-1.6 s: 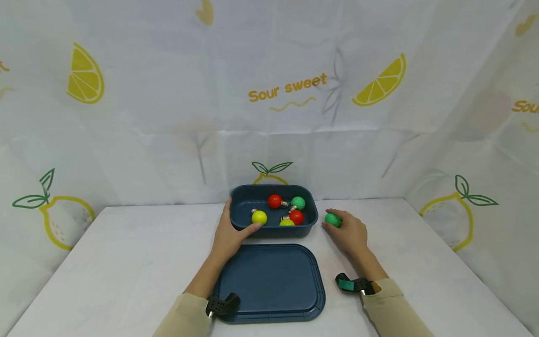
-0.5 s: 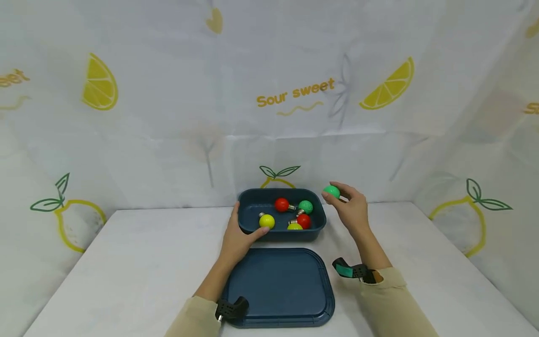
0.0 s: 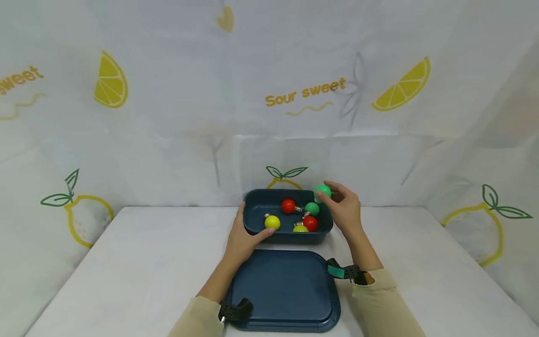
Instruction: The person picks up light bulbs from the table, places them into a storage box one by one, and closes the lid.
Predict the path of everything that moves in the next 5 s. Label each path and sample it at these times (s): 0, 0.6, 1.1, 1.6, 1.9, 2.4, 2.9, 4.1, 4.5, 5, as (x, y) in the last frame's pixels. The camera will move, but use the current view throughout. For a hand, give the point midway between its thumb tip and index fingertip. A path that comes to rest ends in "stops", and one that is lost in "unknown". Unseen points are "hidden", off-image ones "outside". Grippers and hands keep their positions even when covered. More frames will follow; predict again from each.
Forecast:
green light bulb: (323, 193) (320, 202) (320, 206) (314, 211) (312, 210) (312, 210) (313, 210) (318, 211) stops
right hand: (327, 188) (324, 200) (322, 205) (316, 209) (315, 209) (314, 209) (315, 207) (350, 215) (351, 239) (349, 260)

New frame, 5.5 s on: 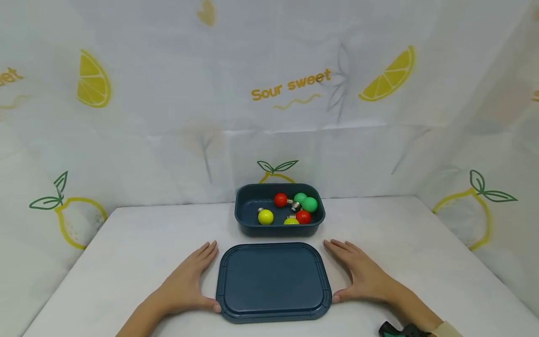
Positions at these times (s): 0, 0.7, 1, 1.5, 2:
dark blue storage box lid: (274, 281) (276, 275) (278, 275) (280, 274) (285, 266)
left hand: (228, 277) (236, 278) (237, 277) (236, 274) (233, 264)
right hand: (332, 270) (329, 275) (330, 275) (334, 271) (348, 261)

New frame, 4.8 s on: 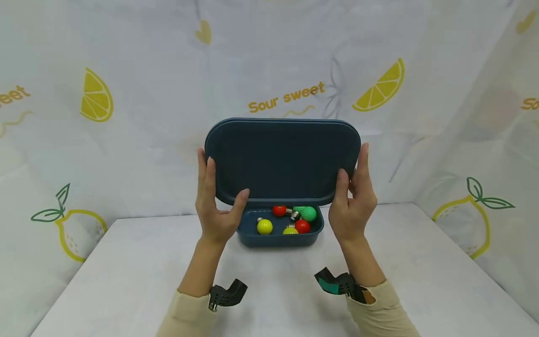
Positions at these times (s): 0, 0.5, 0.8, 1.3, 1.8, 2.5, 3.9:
dark blue storage box lid: (282, 162) (281, 161) (280, 174) (275, 197) (278, 207) (277, 213) (277, 213)
left hand: (236, 174) (236, 169) (247, 176) (252, 198) (256, 208) (255, 213) (253, 214)
right hand: (359, 160) (332, 164) (323, 171) (311, 191) (314, 201) (313, 205) (313, 206)

